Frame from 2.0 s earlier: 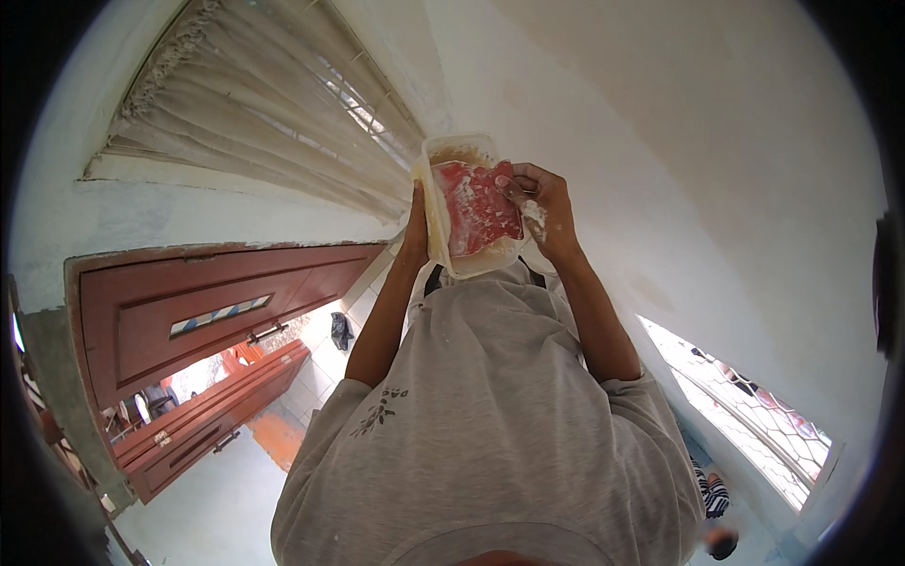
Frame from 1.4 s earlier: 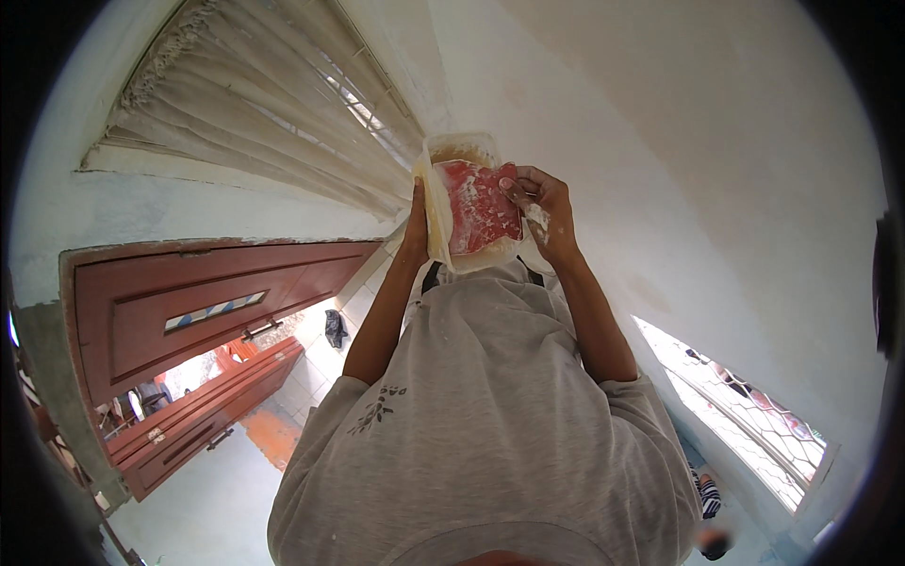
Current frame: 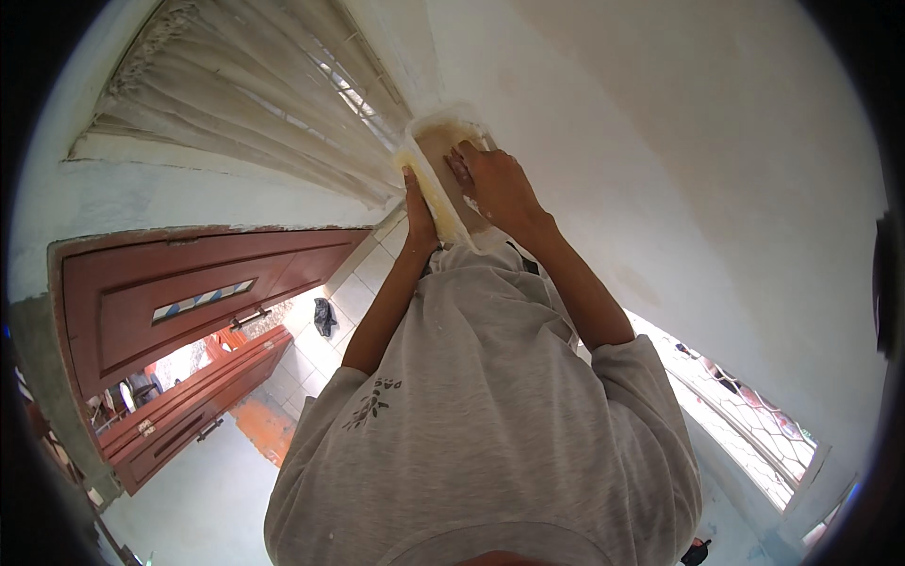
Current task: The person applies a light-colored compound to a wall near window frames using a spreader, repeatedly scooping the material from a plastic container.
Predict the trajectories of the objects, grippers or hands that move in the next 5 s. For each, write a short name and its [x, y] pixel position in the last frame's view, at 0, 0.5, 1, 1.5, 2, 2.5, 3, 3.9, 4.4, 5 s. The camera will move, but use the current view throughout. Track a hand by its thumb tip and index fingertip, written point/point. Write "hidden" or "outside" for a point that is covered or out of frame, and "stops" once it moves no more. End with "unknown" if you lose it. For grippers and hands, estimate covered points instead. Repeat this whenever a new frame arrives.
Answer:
translucent plastic compound container: [455, 175] [452, 172] [451, 173] [454, 176] [448, 175] [452, 178] [441, 171] [337, 162] [306, 189] [297, 196]
red plastic spreader: [462, 174] [474, 175] [487, 168] [453, 179] [479, 181] [485, 189] [488, 168] hidden hidden hidden
left hand: [401, 171]/[437, 156] [398, 170]/[437, 151] [396, 171]/[433, 153] [401, 172]/[435, 150] [394, 173]/[430, 152] [394, 174]/[430, 154] [389, 170]/[430, 150] [297, 187]/[325, 150] [271, 224]/[289, 185] [269, 226]/[286, 185]
right hand: [456, 167]/[468, 158] [479, 170]/[489, 161] [492, 169]/[501, 158] [453, 166]/[465, 158] [486, 183]/[491, 164] [492, 182]/[492, 162] [519, 154]/[507, 146] unknown

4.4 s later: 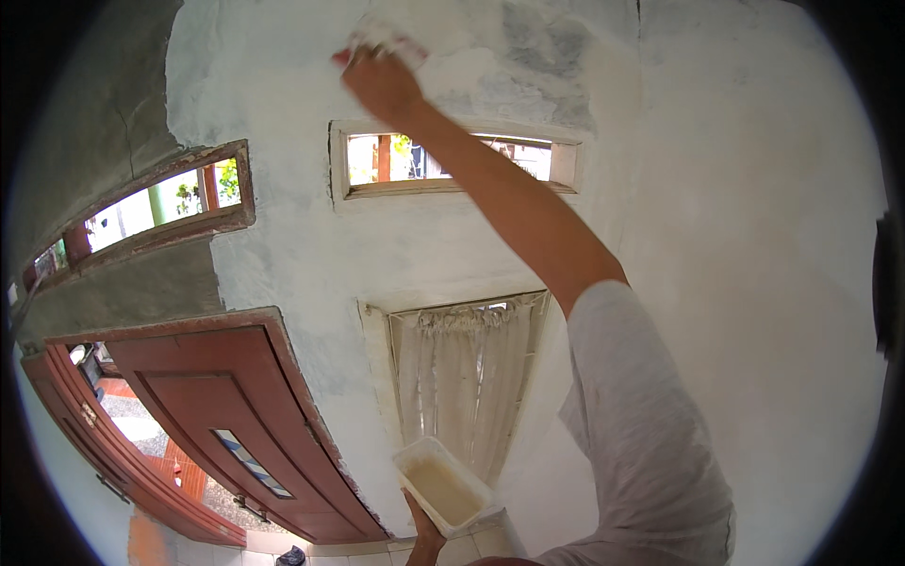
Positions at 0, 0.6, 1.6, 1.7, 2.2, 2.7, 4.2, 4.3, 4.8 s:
translucent plastic compound container: [443, 487] [434, 487] [421, 496] [425, 497] [479, 501] [534, 523] [536, 514] stops
red plastic spreader: [382, 47] [406, 56] [332, 269] [397, 340] [525, 502] [569, 508] [566, 506] [567, 502] [585, 503]
left hand: [403, 491]/[428, 475] [401, 491]/[427, 474] [381, 501]/[404, 481] [386, 497]/[411, 479] [449, 489]/[483, 487] [505, 494]/[532, 502] [505, 494]/[529, 496] stops
right hand: [367, 69]/[364, 58] [415, 62]/[417, 52] [351, 290]/[345, 273] [413, 347]/[415, 331] [548, 509]/[544, 497] [589, 525]/[587, 509] [567, 517]/[576, 508] [568, 515]/[576, 505] [604, 509]/[603, 497]

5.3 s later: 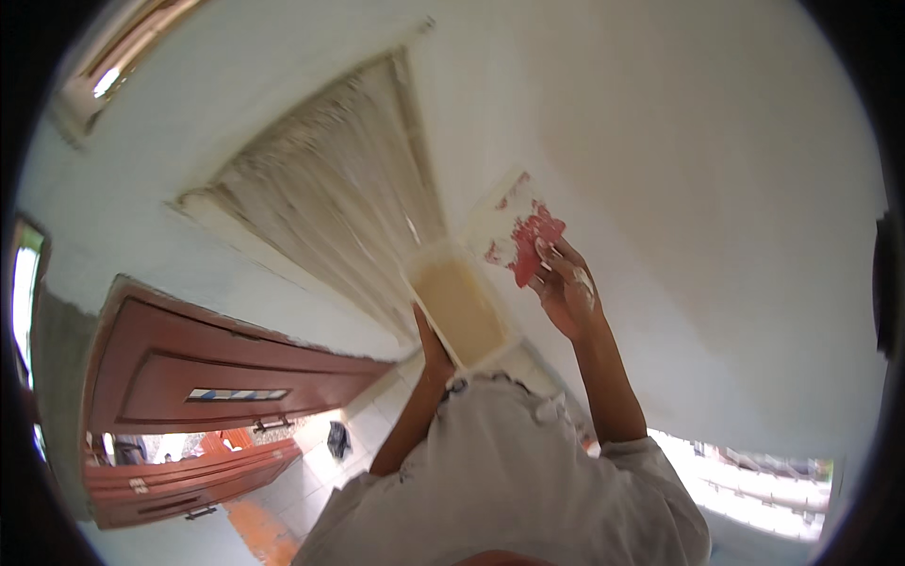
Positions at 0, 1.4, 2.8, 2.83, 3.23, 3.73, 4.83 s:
translucent plastic compound container: [460, 306] [382, 327] [348, 357] [348, 357] [356, 354] [361, 353] [418, 336]
red plastic spreader: [516, 229] hidden [61, 119] [61, 143] hidden hidden [453, 306]
left hand: [418, 304]/[448, 285] [341, 367]/[355, 329] [323, 386]/[333, 345] [323, 383]/[335, 342] [329, 384]/[340, 345] [334, 380]/[346, 342] [370, 345]/[396, 320]

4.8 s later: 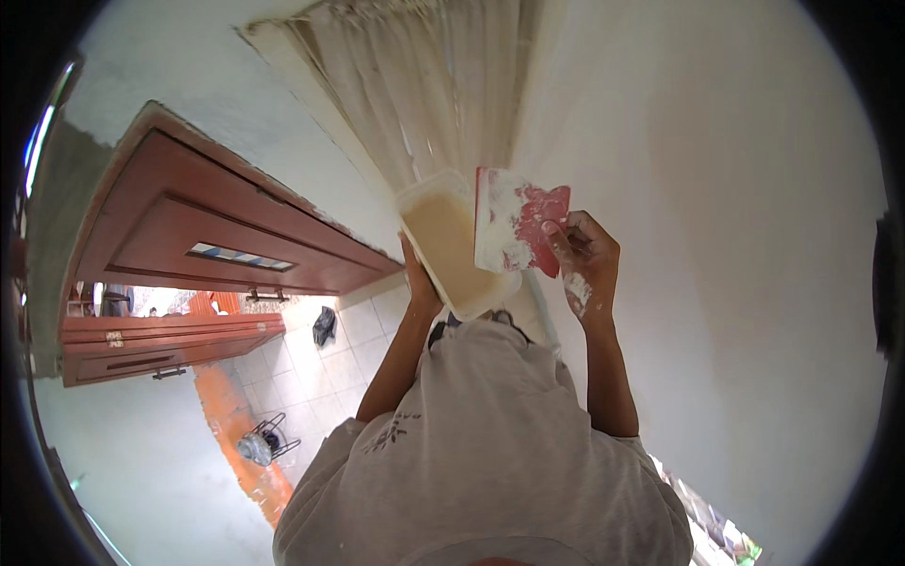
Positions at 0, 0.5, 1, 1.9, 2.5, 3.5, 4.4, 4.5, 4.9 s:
translucent plastic compound container: [455, 245] [515, 269] [537, 268] [551, 263] [551, 259] [543, 230] [465, 226] [468, 224] [478, 218]
red plastic spreader: [519, 222] [544, 264] [580, 273] [594, 268] [598, 277] [615, 242] hidden hidden hidden
left hand: [402, 237]/[437, 220] [472, 231]/[510, 231] [503, 230]/[540, 236] [520, 221]/[556, 232] [516, 221]/[547, 229] [529, 217]/[547, 200] [427, 227]/[458, 208] [426, 227]/[455, 209] [432, 221]/[463, 204]
right hand: [543, 227]/[545, 228] [545, 275]/[555, 273] [570, 281]/[578, 272] [594, 274]/[602, 273] [620, 285]/[626, 279] [626, 270]/[631, 241] unknown

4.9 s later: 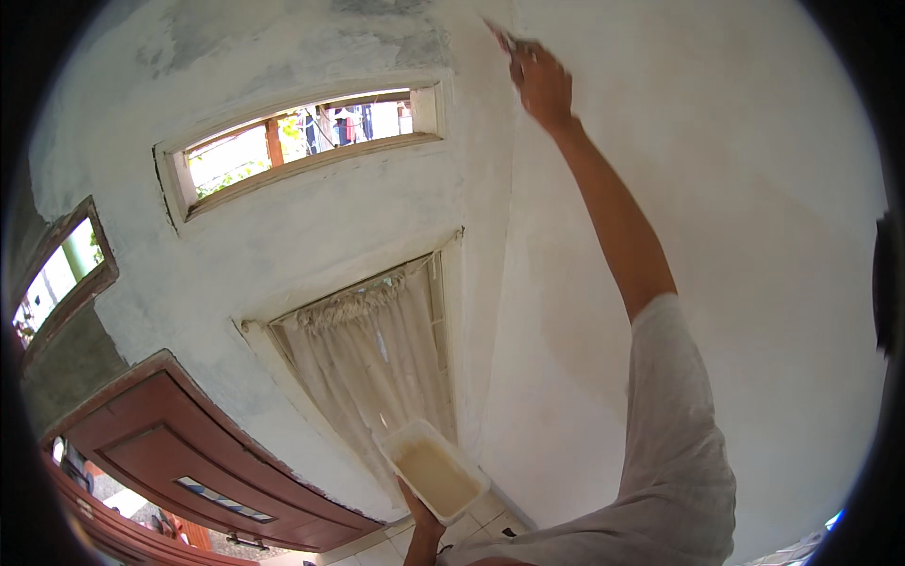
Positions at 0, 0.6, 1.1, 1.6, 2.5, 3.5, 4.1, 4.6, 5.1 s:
translucent plastic compound container: [434, 470] [439, 470] [434, 468] [434, 471] [465, 479] [497, 484] [492, 481] [450, 475] [425, 486]
red plastic spreader: [501, 37] [501, 135] [478, 154] [500, 38] [529, 460] [545, 469] [539, 473] [519, 394] [270, 14]
left hand: [396, 479]/[420, 461] [400, 477]/[426, 459] [398, 476]/[423, 457] [398, 477]/[421, 458] [422, 471]/[453, 458] [458, 465]/[493, 462] [455, 467]/[490, 462] [409, 474]/[440, 460] unknown
right hand: [508, 68]/[508, 58] [515, 157]/[513, 147] [488, 181]/[486, 175] [507, 72]/[505, 61] [541, 467]/[543, 455] [554, 470]/[559, 460] [558, 476]/[557, 472] [528, 411]/[526, 383] [287, 51]/[282, 32]

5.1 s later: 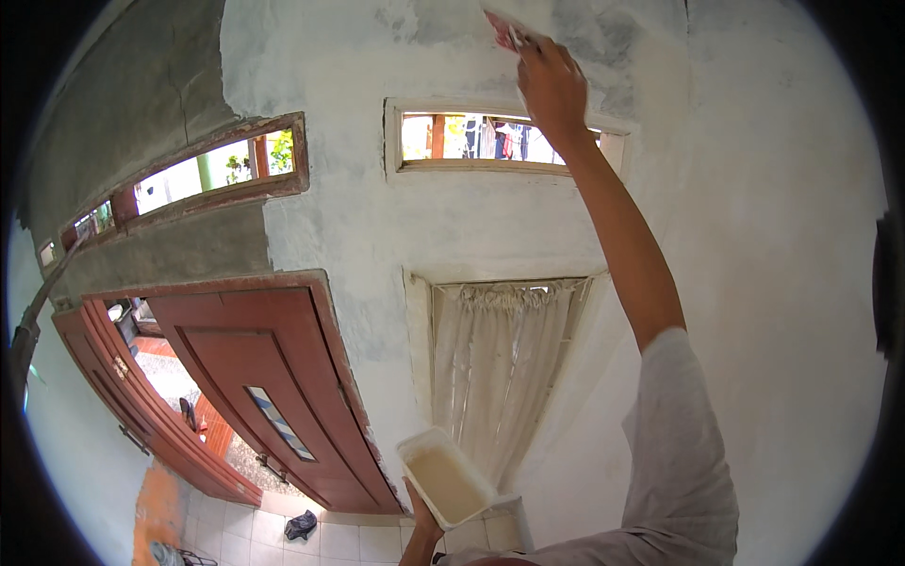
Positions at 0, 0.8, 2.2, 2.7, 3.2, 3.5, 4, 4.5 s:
translucent plastic compound container: [490, 481] [447, 480] hidden hidden hidden [447, 479] [492, 505] [541, 504]
red plastic spreader: [511, 33] [476, 65] [458, 26] [356, 158] [482, 104] [472, 316] [518, 497] [561, 514]
right hand: [521, 69]/[519, 52] [486, 84]/[482, 64] [476, 54]/[475, 45] [390, 173]/[374, 154] [487, 137]/[484, 113] [486, 337]/[489, 325] [527, 501]/[533, 499] [563, 519]/[569, 515]

